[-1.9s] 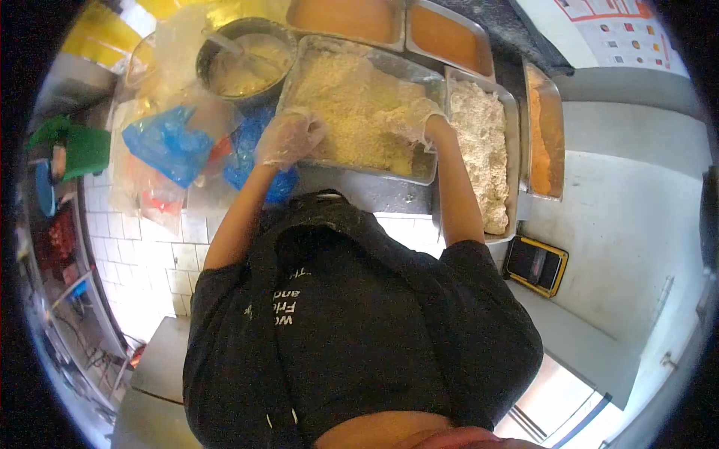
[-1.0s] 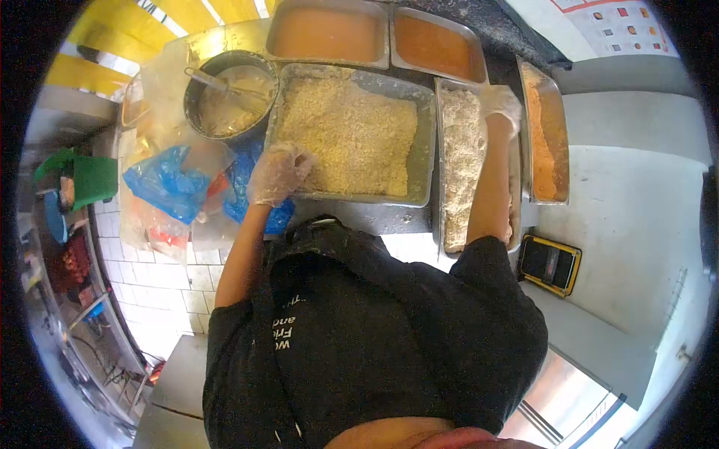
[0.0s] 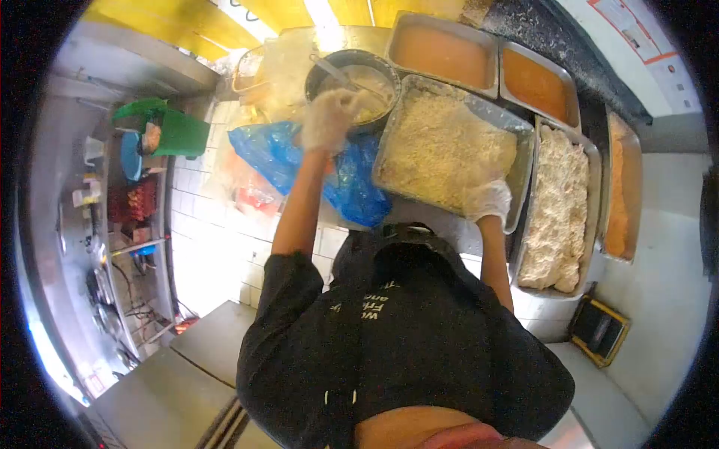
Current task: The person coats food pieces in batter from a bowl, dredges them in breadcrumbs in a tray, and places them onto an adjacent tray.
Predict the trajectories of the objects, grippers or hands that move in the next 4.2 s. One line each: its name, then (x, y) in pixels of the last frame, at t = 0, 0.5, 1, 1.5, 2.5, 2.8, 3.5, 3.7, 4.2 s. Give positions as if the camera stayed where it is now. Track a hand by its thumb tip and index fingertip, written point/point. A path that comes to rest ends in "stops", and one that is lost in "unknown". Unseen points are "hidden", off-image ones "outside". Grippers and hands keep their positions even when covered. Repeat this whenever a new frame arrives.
breaded food piece: hidden hidden hidden (337, 89) (346, 101) (346, 98) (349, 88) (416, 86) (442, 161)
left hand: (363, 98)/(352, 99) (356, 95)/(353, 89) (339, 87)/(331, 83) (340, 86)/(336, 76) (346, 97)/(349, 89) (351, 104)/(349, 91) (363, 75)/(353, 76) (410, 91)/(404, 93) (421, 175)/(419, 171)
right hand: (479, 174)/(499, 164) (467, 180)/(487, 175) (466, 182)/(481, 179) (464, 179)/(479, 180) (462, 185)/(474, 178) (463, 187)/(476, 185) (427, 178)/(438, 165) (459, 179)/(470, 172) (482, 175)/(477, 174)

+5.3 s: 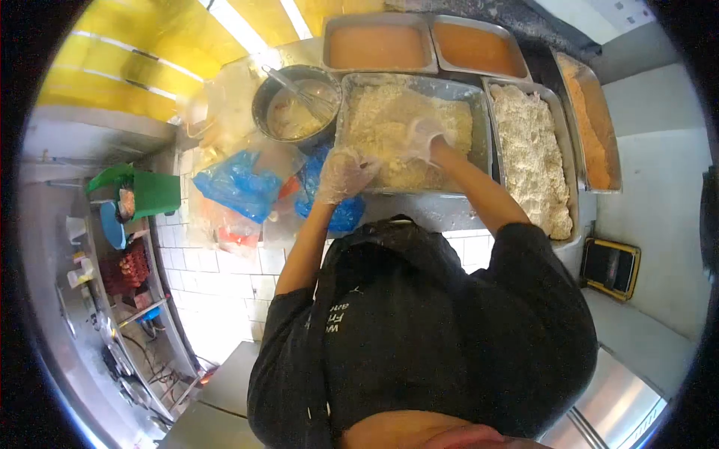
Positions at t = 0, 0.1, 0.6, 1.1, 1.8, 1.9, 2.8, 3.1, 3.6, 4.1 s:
breaded food piece: hidden hidden hidden hidden hidden hidden (424, 149) (430, 135) (439, 141) (545, 125)
right hand: (402, 140)/(406, 128) (418, 151)/(420, 140) (416, 132)/(421, 127) (432, 174)/(437, 170) (426, 112)/(432, 108) (419, 118)/(428, 114) (422, 162)/(425, 157) (430, 136)/(436, 129) (435, 144)/(441, 139) (549, 128)/(553, 122)

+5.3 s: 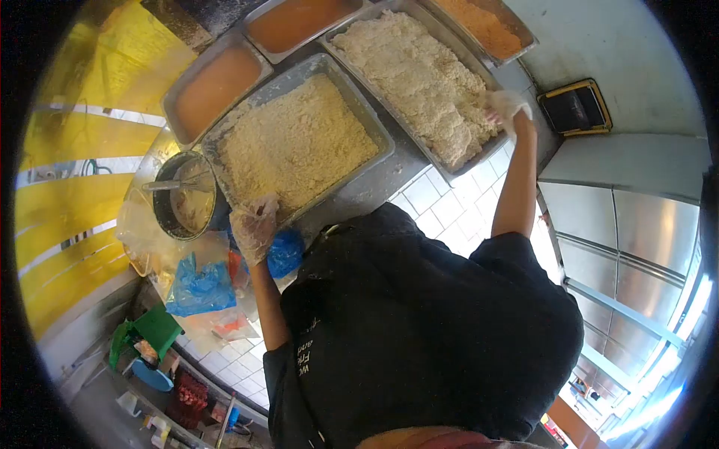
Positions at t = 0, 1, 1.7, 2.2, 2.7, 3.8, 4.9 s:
breaded food piece: (476, 108) (476, 68) (383, 18) hidden hidden hidden hidden
left hand: (271, 202)/(268, 203) (270, 202)/(263, 205) (268, 198)/(264, 205) (260, 206)/(255, 209) (207, 198)/(203, 200) (192, 207)/(192, 199) (186, 214)/(184, 212)
right hand: (486, 104)/(489, 106) (483, 67)/(480, 59) (387, 14)/(386, 4) (365, 30)/(370, 23) (329, 167)/(330, 138) (339, 166)/(347, 151) (326, 166)/(335, 151)

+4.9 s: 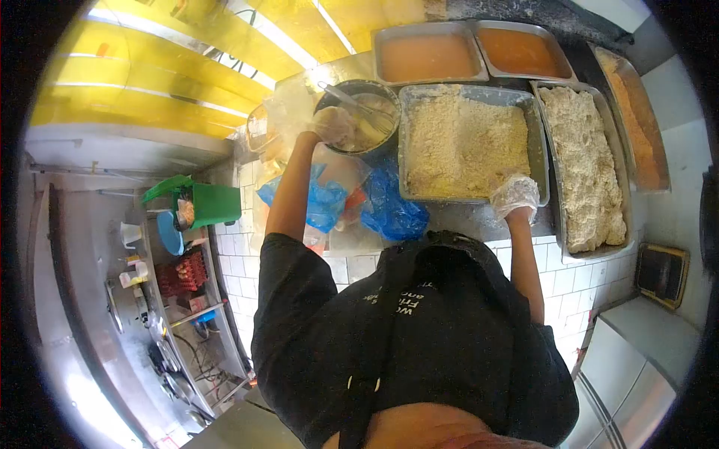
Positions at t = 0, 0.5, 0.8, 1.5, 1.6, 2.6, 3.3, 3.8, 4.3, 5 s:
breaded food piece: (342, 132) (344, 121) (406, 98) hidden hidden (485, 161) hidden hidden (507, 131) (640, 207)
left hand: (344, 131)/(343, 129) (359, 116)/(348, 115) (403, 104)/(411, 96) (454, 162)/(446, 161) (453, 160)/(446, 160) (441, 159)/(434, 163) (446, 162)/(439, 165) stops
right hand: (493, 180)/(503, 174) (435, 179)/(442, 149) (485, 175)/(490, 166) (493, 184)/(493, 176) (480, 184)/(476, 180) (478, 163)/(487, 163) (494, 182)/(497, 176) (483, 147)/(488, 142) (504, 145)/(509, 132) (642, 200)/(648, 201)

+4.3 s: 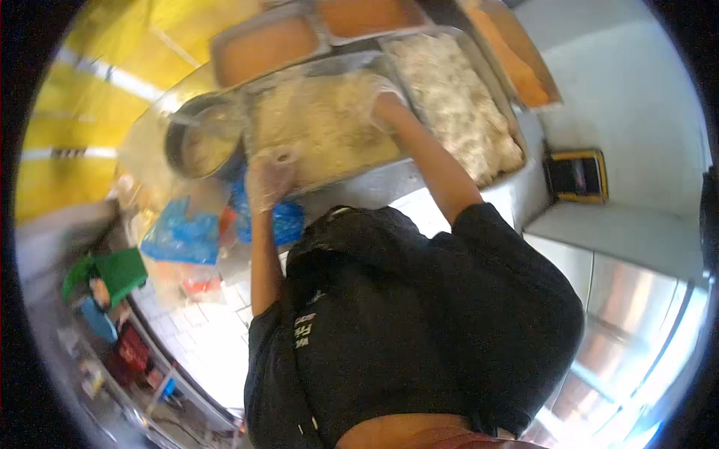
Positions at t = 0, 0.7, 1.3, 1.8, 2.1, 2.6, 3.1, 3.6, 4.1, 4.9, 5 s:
breaded food piece: (358, 95) (530, 126) (500, 113) (466, 54) hidden hidden hidden hidden hidden hidden hidden
left hand: (299, 148)/(292, 155) (297, 153)/(292, 151) (294, 153)/(290, 152) (297, 151)/(290, 155) (262, 147)/(265, 140) (211, 152)/(201, 151) (203, 165)/(197, 159) (199, 154)/(200, 148) (210, 140)/(203, 147) (208, 148)/(204, 140) (204, 146)/(205, 136)
right hand: (358, 111)/(361, 96) (530, 119)/(538, 118) (507, 104)/(514, 100) (469, 49)/(474, 48) (403, 82)/(412, 87) (345, 150)/(353, 136) (349, 151)/(360, 138) (349, 151)/(359, 140) (327, 153)/(333, 133) (314, 169)/(316, 157) (325, 162)/(327, 152)

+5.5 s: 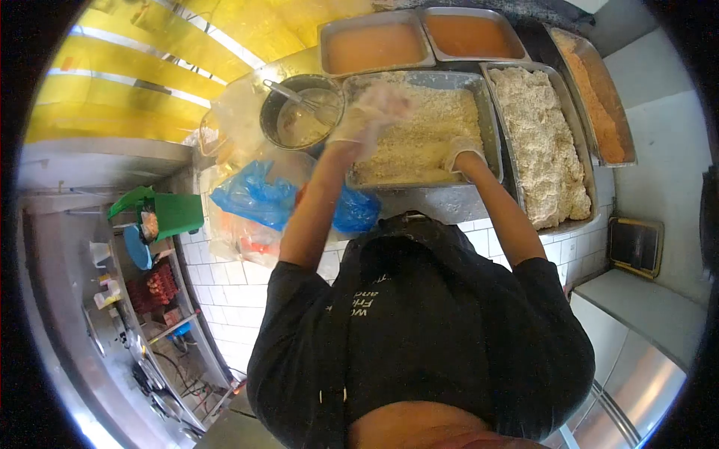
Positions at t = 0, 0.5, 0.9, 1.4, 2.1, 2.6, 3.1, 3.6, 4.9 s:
breaded food piece: (389, 107) (408, 119) (421, 127) (435, 137) (437, 143) (430, 121) (443, 169) (424, 141) (573, 93)
left hand: (382, 125)/(394, 114) (379, 155)/(373, 129) (377, 149)/(369, 130) (374, 149)/(367, 132) (374, 149)/(369, 133) (374, 151)/(371, 134) (374, 151)/(370, 136) (370, 151)/(367, 132) (376, 147)/(372, 134)
right hand: (446, 163)/(452, 154) (437, 158)/(440, 141) (424, 155)/(431, 144) (426, 137)/(437, 124) (431, 147)/(437, 141) (423, 111)/(430, 105) (444, 168)/(449, 158) (415, 134)/(417, 116) (566, 87)/(574, 91)

